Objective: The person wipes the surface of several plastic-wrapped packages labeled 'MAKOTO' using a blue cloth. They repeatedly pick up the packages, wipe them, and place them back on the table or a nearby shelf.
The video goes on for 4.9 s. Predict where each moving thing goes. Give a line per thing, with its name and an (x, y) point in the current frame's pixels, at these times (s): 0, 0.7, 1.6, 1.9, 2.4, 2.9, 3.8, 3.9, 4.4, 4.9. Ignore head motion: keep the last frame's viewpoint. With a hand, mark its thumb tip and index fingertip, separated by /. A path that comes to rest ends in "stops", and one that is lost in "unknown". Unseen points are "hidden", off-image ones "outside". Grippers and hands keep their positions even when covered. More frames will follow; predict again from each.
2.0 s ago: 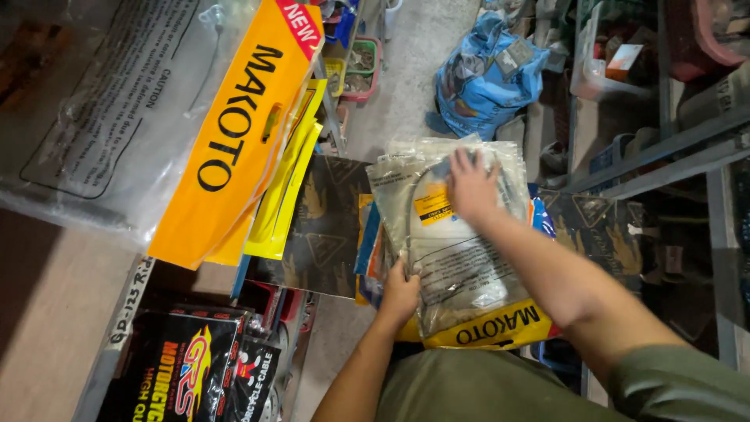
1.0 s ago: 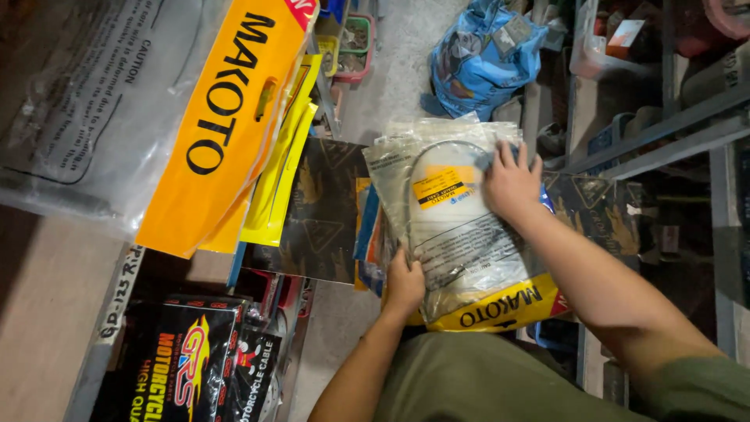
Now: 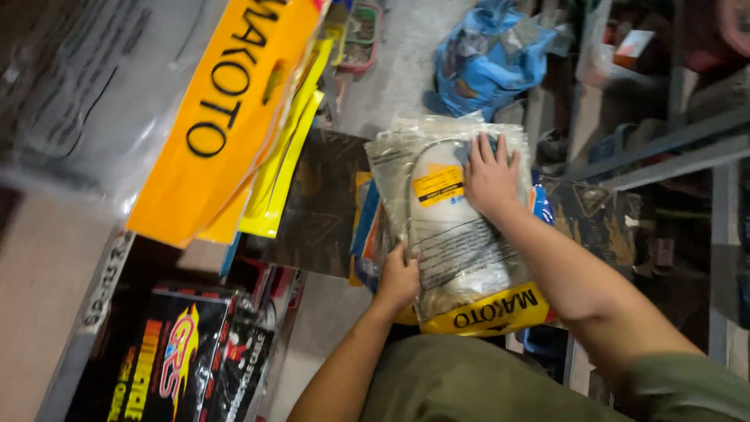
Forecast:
clear MAKOTO cable package with yellow header: (459, 232) (463, 230) (446, 215) (411, 186) (417, 184) (465, 218) (447, 223) (447, 233) (437, 234) (447, 233)
dark blue cloth: (487, 152) (405, 190) (441, 220) (454, 231) (447, 250) (561, 231) (397, 150) (416, 154) (471, 235) (472, 165)
left hand: (412, 262)/(413, 247) (407, 263)/(412, 246) (413, 245)/(403, 232) (395, 227)/(378, 217) (416, 226)/(398, 210) (477, 238)/(463, 201) (443, 254)/(420, 220) (442, 256)/(420, 221) (419, 230)/(407, 206) (421, 227)/(409, 203)
right hand: (461, 167)/(466, 142) (408, 206)/(400, 190) (500, 251)/(505, 226) (461, 259)/(446, 229) (426, 265)/(443, 224) (542, 245)/(548, 233) (385, 164)/(384, 145) (409, 159)/(409, 141) (466, 243)/(476, 217) (460, 177)/(474, 151)

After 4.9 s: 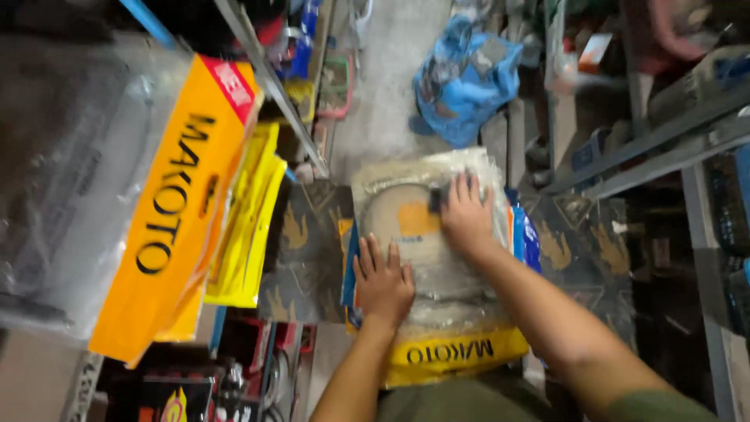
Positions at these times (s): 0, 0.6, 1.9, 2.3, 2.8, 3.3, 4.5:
dark blue cloth: (452, 195) (417, 182) (395, 218) (390, 223) (470, 240) (382, 208) (379, 203)
left hand: (408, 267)/(392, 245) (406, 266)/(390, 245) (411, 284)/(393, 265) (413, 295)/(389, 256) (423, 290)/(388, 260) (430, 288)/(383, 246) (428, 285)/(396, 254)
right hand: (443, 208)/(452, 181) (419, 198)/(411, 181) (404, 224)/(397, 210) (408, 223)/(401, 216) (476, 259)/(481, 250) (400, 220)/(395, 205) (388, 211)/(382, 205)

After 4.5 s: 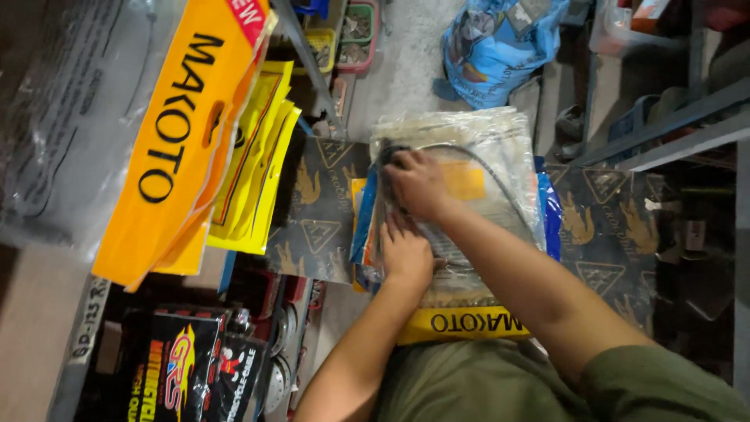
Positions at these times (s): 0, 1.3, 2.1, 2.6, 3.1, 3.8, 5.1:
dark blue cloth: (394, 164) (449, 236) (456, 193) (427, 134) (484, 147) (422, 205) (496, 168)
left hand: (436, 251)/(407, 218) (433, 253)/(421, 225) (447, 265)/(425, 231) (448, 265)/(423, 232) (445, 263)/(422, 231) (445, 265)/(423, 232) (440, 278)/(406, 231)
right hand: (402, 173)/(397, 167) (466, 242)/(455, 226) (464, 212)/(456, 203) (430, 163)/(428, 154) (476, 162)/(481, 152) (433, 216)/(427, 204) (498, 182)/(497, 170)

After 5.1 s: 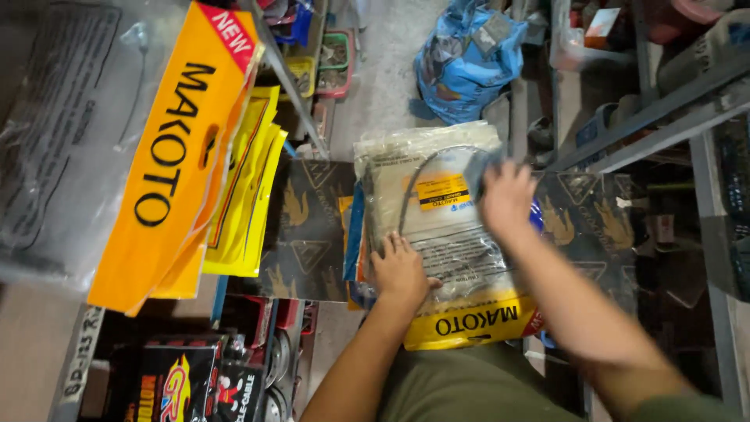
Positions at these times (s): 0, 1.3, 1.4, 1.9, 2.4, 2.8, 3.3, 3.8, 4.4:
clear MAKOTO cable package with yellow header: (448, 237) (460, 229) (457, 229) (452, 231) (450, 227) (451, 228) (454, 240) (454, 232) (462, 219)
dark blue cloth: (485, 171) (430, 280) (432, 269) (409, 221) (381, 186) (461, 236) (485, 202) (469, 170) (486, 261)
left hand: (438, 281)/(402, 237) (408, 266)/(406, 236) (407, 261)/(406, 236) (408, 262)/(407, 251) (411, 266)/(409, 244) (406, 256)/(410, 234) (417, 277)/(408, 241) (423, 273)/(399, 234) (399, 214)/(392, 215)
right hand: (488, 184)/(487, 173) (436, 297)/(434, 280) (445, 283)/(442, 272) (421, 220)/(414, 220) (397, 184)/(396, 178) (468, 218)/(467, 193) (489, 189)/(492, 163) (463, 178)/(451, 154) (485, 255)/(474, 227)

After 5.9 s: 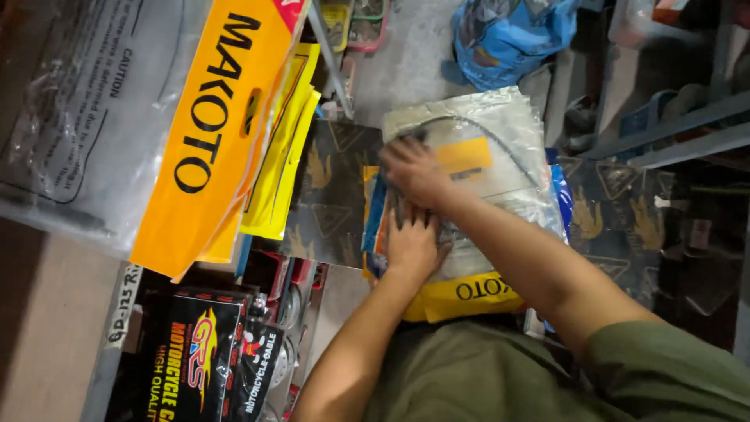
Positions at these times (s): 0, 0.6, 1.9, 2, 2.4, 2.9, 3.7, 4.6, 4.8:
dark blue cloth: (401, 159) (440, 214) (488, 152) (481, 141) (474, 144) (502, 150) (448, 141) (500, 180) (445, 143)
left hand: (449, 249)/(434, 218) (415, 219)/(413, 196) (437, 232)/(422, 205) (435, 231)/(422, 203) (438, 230)/(423, 206) (445, 226)/(423, 207) (450, 231)/(421, 204) (442, 239)/(420, 214) (436, 239)/(418, 214)
right hand: (392, 167)/(388, 161) (441, 222)/(429, 207) (483, 152)/(480, 128) (473, 138)/(476, 111) (464, 121)/(463, 107) (486, 158)/(486, 136) (433, 164)/(432, 137) (489, 206)/(481, 176) (428, 176)/(426, 140)

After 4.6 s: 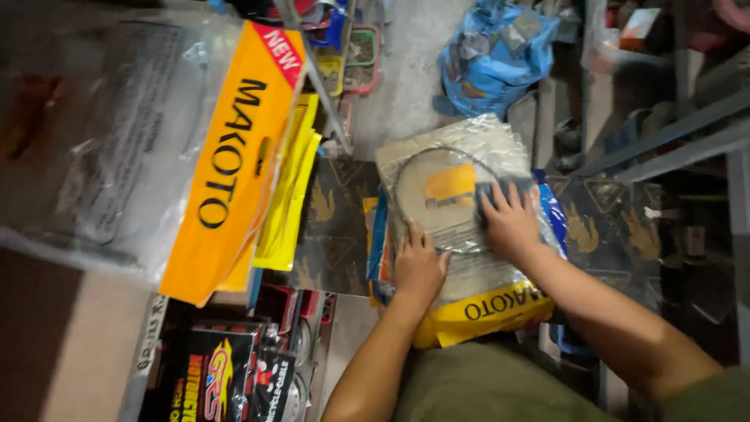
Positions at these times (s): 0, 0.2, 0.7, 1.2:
dark blue cloth: (499, 197) (443, 166) (487, 170) (492, 263)
left hand: (448, 258)/(425, 235) (443, 259)/(424, 236) (444, 257)/(412, 232) (422, 237)/(392, 219)
right hand: (491, 223)/(481, 194) (430, 198)/(425, 164) (482, 158)/(488, 138) (486, 283)/(474, 261)

